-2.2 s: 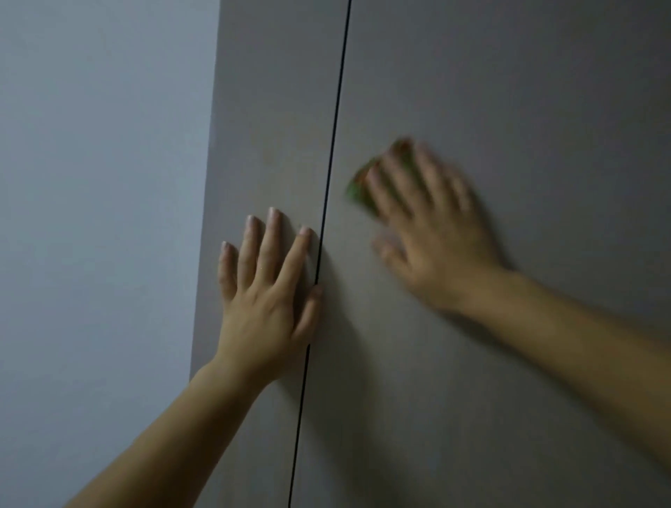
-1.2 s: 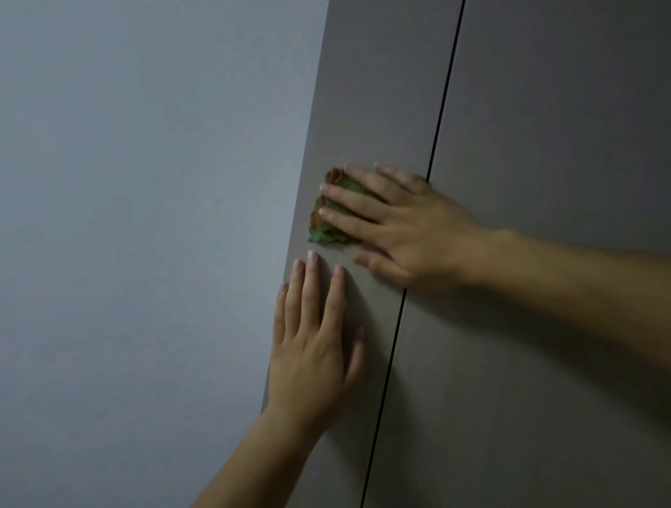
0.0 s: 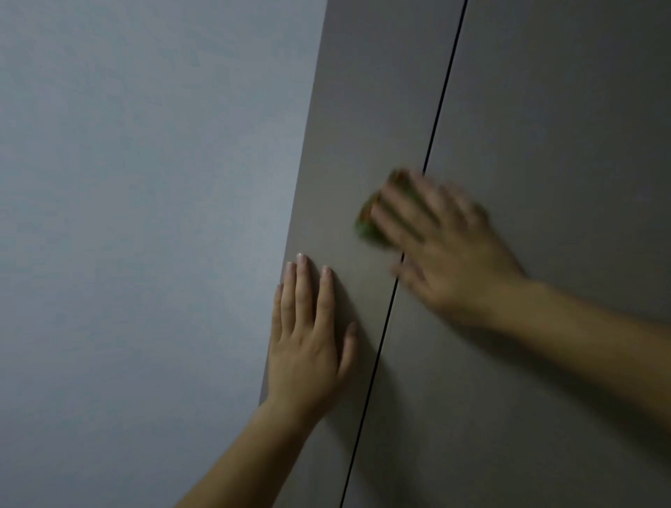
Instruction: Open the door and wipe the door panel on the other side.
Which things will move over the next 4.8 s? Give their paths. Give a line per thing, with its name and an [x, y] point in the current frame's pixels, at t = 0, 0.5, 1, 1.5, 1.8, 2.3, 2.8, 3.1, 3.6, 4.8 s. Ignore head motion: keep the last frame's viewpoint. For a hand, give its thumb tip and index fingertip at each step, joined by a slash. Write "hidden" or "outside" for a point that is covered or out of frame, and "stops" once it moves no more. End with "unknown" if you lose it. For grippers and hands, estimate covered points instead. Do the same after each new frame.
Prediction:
green and orange cleaning cloth: [390, 209] [330, 252] [410, 270] [538, 231] [519, 323] [618, 308] outside [667, 303] [658, 318] outside
left hand: [346, 321]/[319, 269] [341, 346]/[307, 297] [355, 348]/[321, 296] [387, 342]/[364, 290] [453, 355]/[444, 294] [490, 359]/[473, 294] [592, 386]/[582, 322] [559, 377]/[545, 311] [572, 385]/[566, 320] outside
right hand: [393, 257]/[382, 198] [341, 289]/[318, 243] [420, 304]/[406, 253] [518, 277]/[533, 216] [522, 357]/[510, 307] [611, 348]/[617, 291] outside [640, 346]/[660, 279] [657, 355]/[632, 299] outside

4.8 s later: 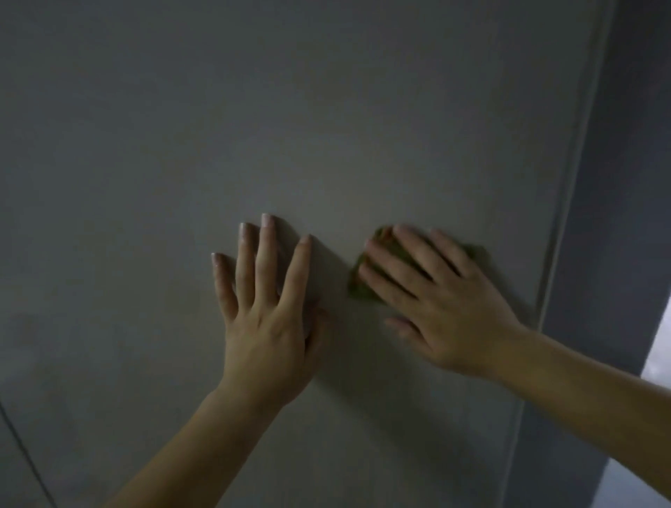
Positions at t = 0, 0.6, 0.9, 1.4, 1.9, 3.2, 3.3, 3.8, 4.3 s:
green and orange cleaning cloth: [394, 262] [455, 258] [423, 326] [308, 333] [321, 362] [434, 391] [410, 374] [274, 314] [200, 309]
left hand: [316, 299]/[297, 234] [334, 347]/[325, 285] [314, 366]/[297, 303] [253, 389]/[231, 332] [247, 405]/[233, 346] [336, 412]/[303, 360] [327, 419]/[301, 363] [196, 410]/[172, 356] [110, 393]/[92, 333]
right hand: [386, 304]/[366, 251] [447, 296]/[434, 243] [403, 365]/[396, 313] [312, 367]/[278, 322] [322, 389]/[287, 352] [427, 423]/[409, 382] [405, 407]/[383, 366] [270, 351]/[241, 301] [200, 344]/[165, 295]

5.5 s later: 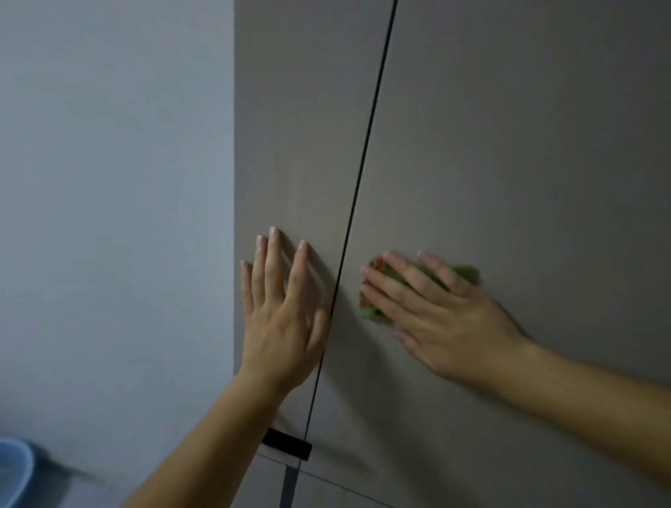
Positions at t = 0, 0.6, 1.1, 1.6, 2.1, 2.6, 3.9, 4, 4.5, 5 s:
green and orange cleaning cloth: [401, 286] [294, 191] [341, 243] [495, 243] [583, 289] outside outside outside outside outside
left hand: [320, 301]/[300, 244] [288, 316]/[267, 270] [304, 325]/[283, 278] [384, 347]/[367, 286] [447, 369]/[434, 306] [570, 443]/[587, 387] [611, 473]/[615, 424] [612, 461]/[612, 408] [595, 471]/[587, 419] [616, 504]/[628, 463]
right hand: [401, 319]/[374, 272] [292, 233]/[260, 180] [346, 274]/[311, 230] [475, 283]/[471, 225] [550, 329]/[558, 270] [648, 421]/[657, 372] outside outside outside outside

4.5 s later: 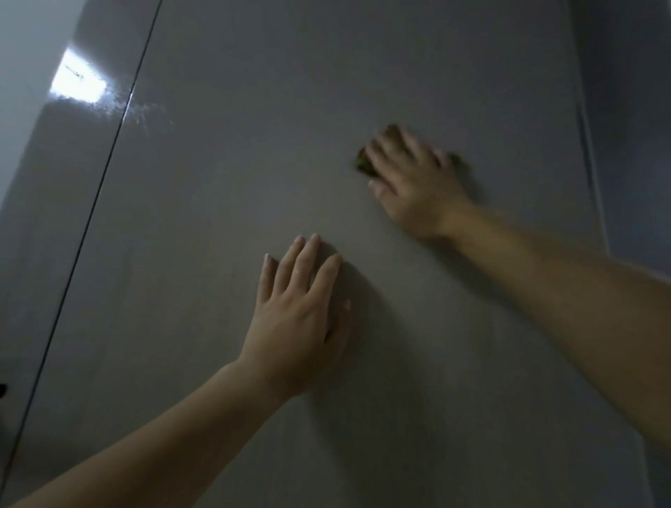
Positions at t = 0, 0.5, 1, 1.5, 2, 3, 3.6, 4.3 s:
green and orange cleaning cloth: [394, 153] [465, 296] [516, 329] [471, 381] [387, 303] [312, 241] [253, 269] [184, 250]
left hand: [343, 302]/[331, 263] [402, 368]/[395, 314] [403, 369]/[392, 313] [349, 371]/[341, 322] [309, 371]/[314, 323] [222, 353]/[219, 305] [170, 355]/[167, 308] [121, 383]/[119, 327]
right hand: [370, 179]/[370, 144] [454, 349]/[437, 286] [506, 378]/[494, 317] [460, 437]/[444, 365] [375, 348]/[365, 292] [295, 282]/[291, 231] [231, 316]/[228, 261] [169, 292]/[171, 245]

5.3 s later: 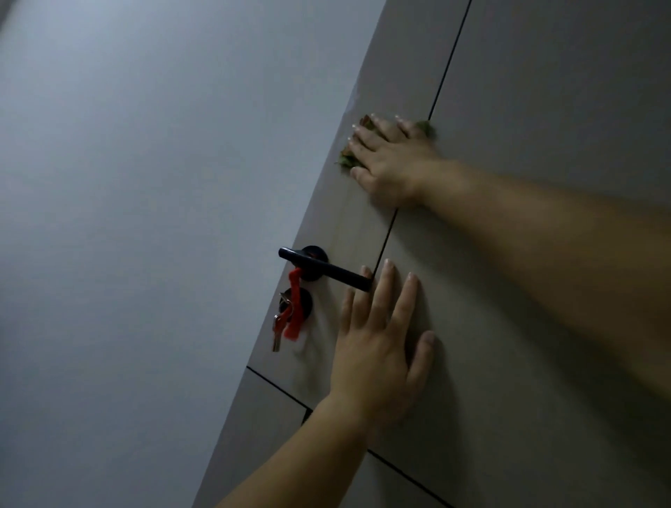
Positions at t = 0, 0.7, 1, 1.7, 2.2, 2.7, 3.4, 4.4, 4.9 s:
green and orange cleaning cloth: [375, 142] [364, 233] [354, 226] [488, 212] [567, 275] outside outside outside outside
left hand: [431, 333]/[412, 272] [419, 359]/[399, 298] [418, 358]/[398, 297] [429, 374]/[394, 313] [461, 408]/[437, 340] [564, 436]/[544, 360] [598, 458]/[566, 377] outside outside
right hand: [350, 167]/[349, 135] [367, 254]/[333, 237] [355, 247]/[325, 226] [467, 247]/[454, 200] [542, 323]/[530, 263] [652, 410]/[648, 324] outside outside outside

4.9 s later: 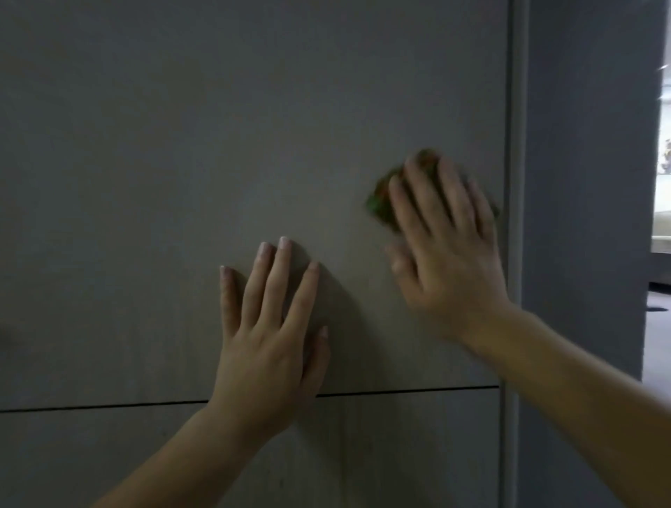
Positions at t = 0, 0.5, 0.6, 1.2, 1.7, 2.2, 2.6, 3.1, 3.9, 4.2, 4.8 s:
green and orange cleaning cloth: [419, 193] [425, 291] [411, 337] [331, 325] [281, 290] [380, 300] [439, 306] [425, 308] [214, 355] [146, 358] [65, 307]
left hand: [318, 323]/[307, 265] [318, 339]/[307, 279] [313, 357]/[305, 295] [268, 378]/[258, 318] [224, 391]/[215, 327] [282, 436]/[275, 366] [330, 440]/[321, 373] [318, 447]/[319, 372] [153, 443]/[129, 379] [104, 439]/[79, 379] [12, 433]/outside
right hand: [393, 242]/[402, 180] [400, 333]/[407, 276] [392, 380]/[387, 323] [320, 358]/[308, 304] [270, 327]/[260, 272] [361, 335]/[363, 282] [417, 341]/[420, 290] [400, 344]/[409, 289] [214, 389]/[180, 345] [146, 403]/[110, 355] [71, 349]/[36, 306]

